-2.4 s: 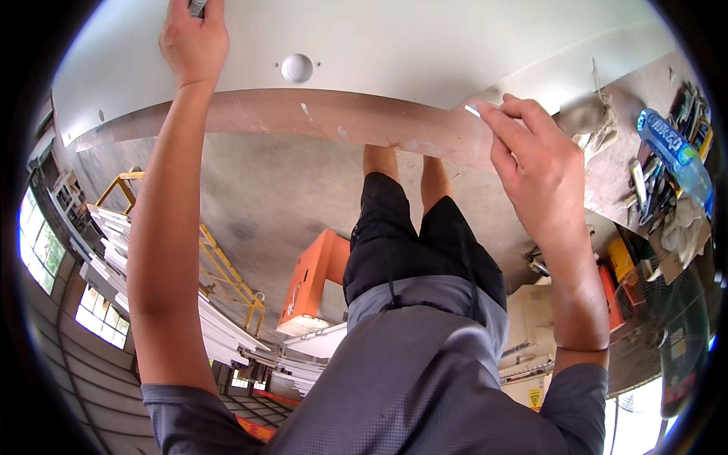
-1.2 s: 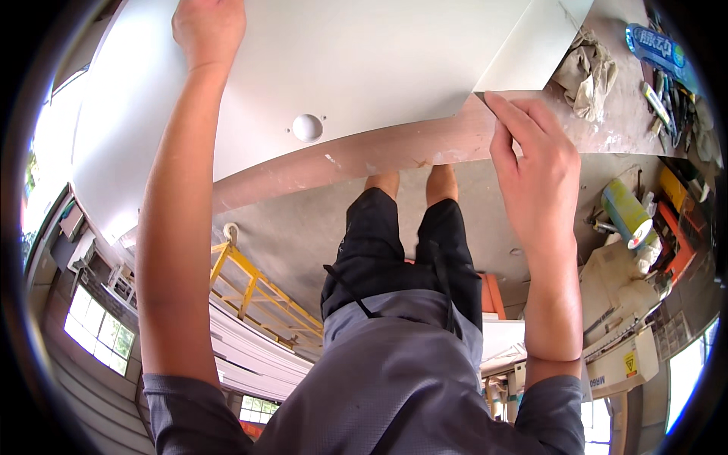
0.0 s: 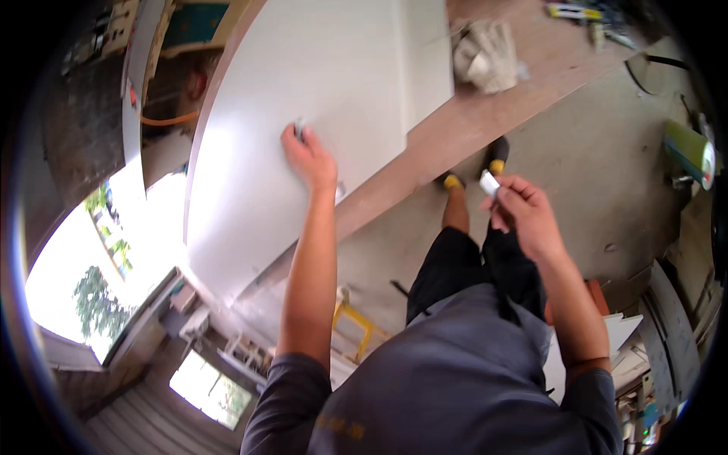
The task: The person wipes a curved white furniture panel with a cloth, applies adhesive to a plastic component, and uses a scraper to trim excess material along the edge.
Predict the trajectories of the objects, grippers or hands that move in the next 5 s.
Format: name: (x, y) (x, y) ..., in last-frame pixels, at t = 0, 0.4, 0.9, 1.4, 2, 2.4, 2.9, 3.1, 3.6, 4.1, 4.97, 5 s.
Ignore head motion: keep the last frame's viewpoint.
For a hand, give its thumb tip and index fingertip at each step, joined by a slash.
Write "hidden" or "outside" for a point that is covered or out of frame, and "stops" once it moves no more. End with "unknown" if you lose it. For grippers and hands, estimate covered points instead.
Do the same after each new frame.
flat metal scraper blade: (490, 184) (555, 109) (554, 81) (548, 79) (562, 73) (562, 73) (562, 73) (562, 73) (562, 73) (584, 93) (455, 208) (452, 209)
white adhesive tube with blue band: hidden outside outside outside (537, 106) (509, 135) (467, 176) (437, 181) (419, 190) (422, 191) (404, 222) (403, 223)
grey squeezed tube: (299, 131) (512, 86) hidden hidden (531, 66) stops
small white nozzle cap: hidden outside outside (540, 22) (543, 102) (523, 126) (495, 157) (490, 155) (478, 111) stops
left hand: (305, 132)/(292, 127) (506, 98)/(504, 77) (538, 44)/(527, 14) (554, 15)/outside (526, 124)/(525, 103) (493, 156)/(497, 128) (468, 169)/(472, 176) (436, 174)/(456, 183) (418, 192)/(441, 196) (427, 187)/(449, 193) (420, 224)/(428, 224) (419, 225)/(427, 225)
right hand: (501, 187)/(488, 188) (558, 101)/(556, 99) (559, 76)/(558, 79) (554, 74)/(551, 78) (521, 124)/(517, 111) (493, 131)/(494, 149) (485, 168)/(485, 166) (488, 163)/(485, 154) (502, 114)/(526, 117) (576, 105)/(575, 100) (478, 216)/(466, 208) (476, 216)/(462, 208)

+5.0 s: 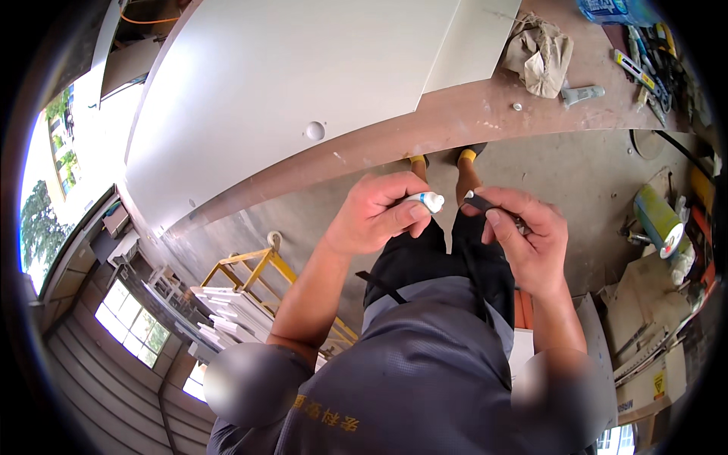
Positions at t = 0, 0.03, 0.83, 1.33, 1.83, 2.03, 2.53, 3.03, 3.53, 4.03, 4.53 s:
flat metal scraper blade: (485, 205) (482, 205) (459, 205) (469, 193) (458, 117) (447, 106) (442, 92) (442, 89) (441, 92) (432, 89) (427, 90)
white adhesive tube with blue band: (421, 201) (420, 202) (424, 205) (360, 135) (265, 96) (264, 98) (261, 96) (262, 97) (262, 97) (265, 95) (268, 96)
left hand: (424, 204)/(428, 205) (423, 205)/(427, 205) (428, 212)/(423, 213) (355, 132)/(372, 121) (270, 94)/(266, 87) (268, 94)/(264, 85) (263, 98)/(258, 88) (262, 97)/(259, 87) (265, 97)/(260, 89) (266, 97)/(261, 88) (274, 92)/(270, 86)
right hand: (491, 216)/(481, 204) (490, 216)/(479, 203) (483, 214)/(468, 196) (488, 200)/(471, 190) (483, 134)/(464, 122) (474, 123)/(447, 110) (469, 105)/(439, 92) (469, 103)/(441, 90) (469, 108)/(441, 93) (463, 103)/(438, 89) (456, 107)/(441, 92)

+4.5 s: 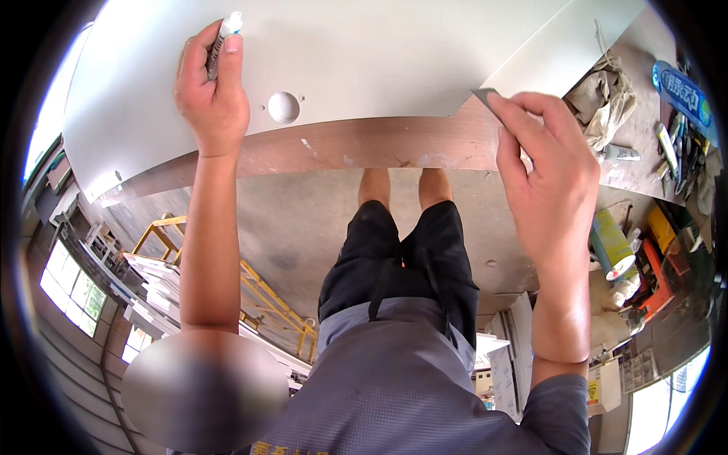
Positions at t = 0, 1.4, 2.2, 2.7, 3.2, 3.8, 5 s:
flat metal scraper blade: (487, 98) (432, 251) (448, 246) (488, 229) (485, 229) (476, 228) (460, 233)
white adhesive tube with blue band: (223, 41) (408, 163) (500, 16) (349, 149) (433, 222) (420, 219) (418, 223)
left hand: (233, 36)/(229, 27) (413, 165)/(390, 152) (496, 49)/(475, 16) (362, 157)/(351, 163) (441, 234)/(440, 219) (426, 220)/(413, 225) (433, 234)/(403, 238)
right hand: (508, 132)/(499, 105) (437, 253)/(433, 244) (454, 250)/(451, 241) (499, 234)/(488, 233) (498, 242)/(486, 228) (491, 238)/(482, 222) (480, 241)/(472, 223)

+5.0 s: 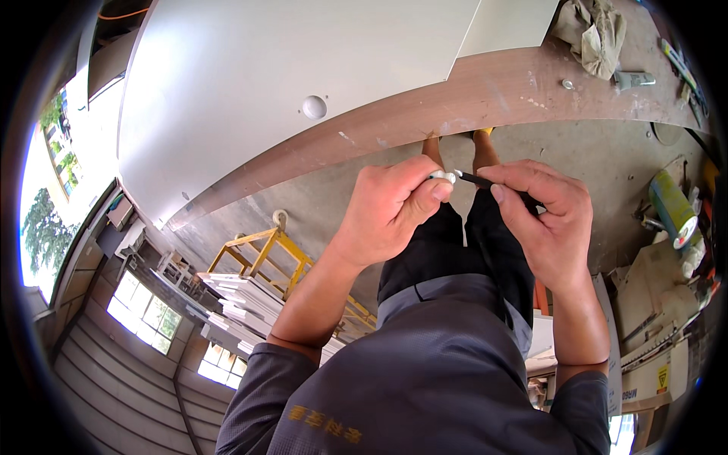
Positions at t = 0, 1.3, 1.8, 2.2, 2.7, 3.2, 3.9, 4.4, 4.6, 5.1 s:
flat metal scraper blade: (480, 181) (489, 170) (483, 154) (484, 284) (548, 384) (490, 402) outside outside outside outside
white adhesive tube with blue band: (439, 177) (408, 142) (428, 162) (346, 335) (318, 161) (321, 141) outside outside outside outside
left hand: (450, 182)/(432, 196) (407, 145)/(421, 140) (427, 167)/(443, 163) (345, 375)/(395, 304) (329, 165)/(318, 150) (330, 140)/(324, 130) outside outside outside outside
right hand: (501, 186)/(489, 169) (509, 174)/(491, 163) (501, 164)/(472, 133) (507, 311)/(468, 258) (547, 400)/(553, 371) (496, 418)/(489, 389) outside outside outside outside

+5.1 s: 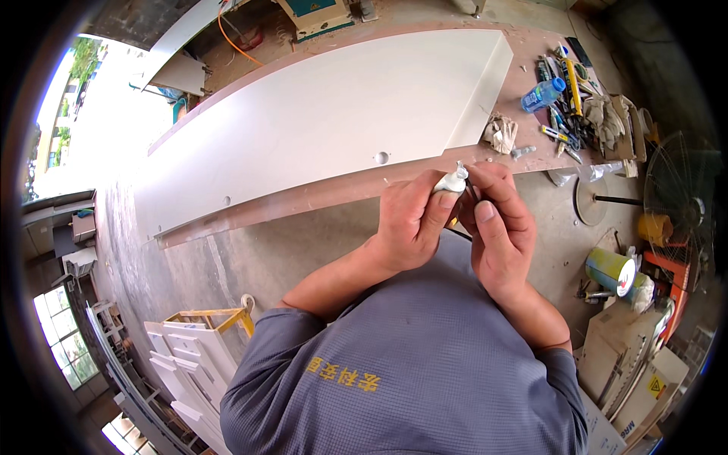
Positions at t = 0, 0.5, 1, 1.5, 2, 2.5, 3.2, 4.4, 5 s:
flat metal scraper blade: (472, 188) (473, 189) (480, 191) (490, 196) (493, 210) (491, 210) (490, 194) (491, 189) (492, 187)
white adhesive tube with blue band: (449, 184) (452, 186) (457, 189) (440, 193) (437, 203) (436, 203) (429, 186) (456, 188) (444, 182)
left hand: (454, 190)/(456, 191) (458, 194)/(457, 197) (460, 197)/(462, 199) (449, 208)/(444, 168) (434, 216)/(448, 184) (432, 215)/(447, 179) (442, 201)/(438, 157) (460, 205)/(447, 171) (454, 197)/(445, 162)
right hand: (482, 206)/(465, 169) (479, 212)/(469, 174) (489, 208)/(480, 174) (507, 203)/(493, 190) (499, 216)/(488, 199) (501, 214)/(490, 200) (509, 201)/(483, 180) (498, 208)/(488, 174) (509, 192)/(484, 175)

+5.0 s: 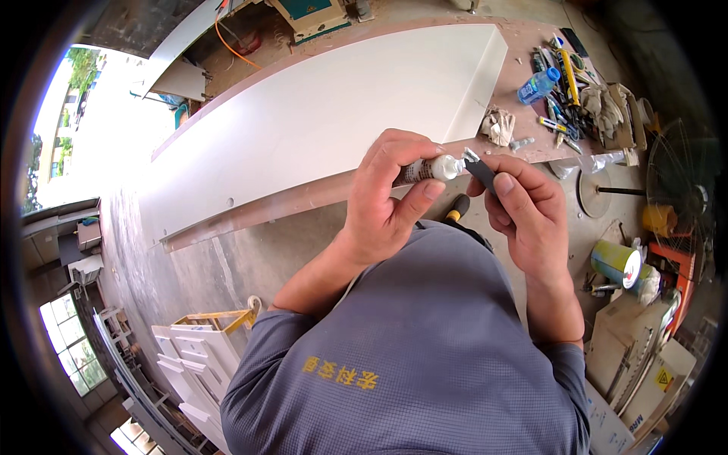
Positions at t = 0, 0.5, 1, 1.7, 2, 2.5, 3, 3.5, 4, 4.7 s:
flat metal scraper blade: (481, 173) (480, 168) (480, 168) (488, 164) (503, 162) (510, 177) (492, 170) (490, 168) (491, 169) (485, 166)
white adhesive tube with blue band: (432, 169) (429, 166) (432, 169) (432, 171) (390, 149) (380, 179) (378, 179) (372, 178) (370, 178) (394, 159)
left hand: (443, 183)/(433, 150) (444, 179)/(431, 147) (442, 188)/(433, 149) (432, 180)/(438, 168) (401, 155)/(394, 137) (386, 180)/(381, 171) (383, 180)/(380, 171) (380, 177)/(376, 168) (379, 182)/(374, 175) (404, 172)/(398, 162)
right hand: (499, 176)/(474, 161) (491, 183)/(470, 156) (487, 190)/(470, 157) (498, 184)/(477, 154) (511, 181)/(498, 148) (517, 187)/(504, 168) (502, 174)/(488, 162) (500, 176)/(487, 161) (500, 179)/(485, 167) (495, 174)/(480, 157)

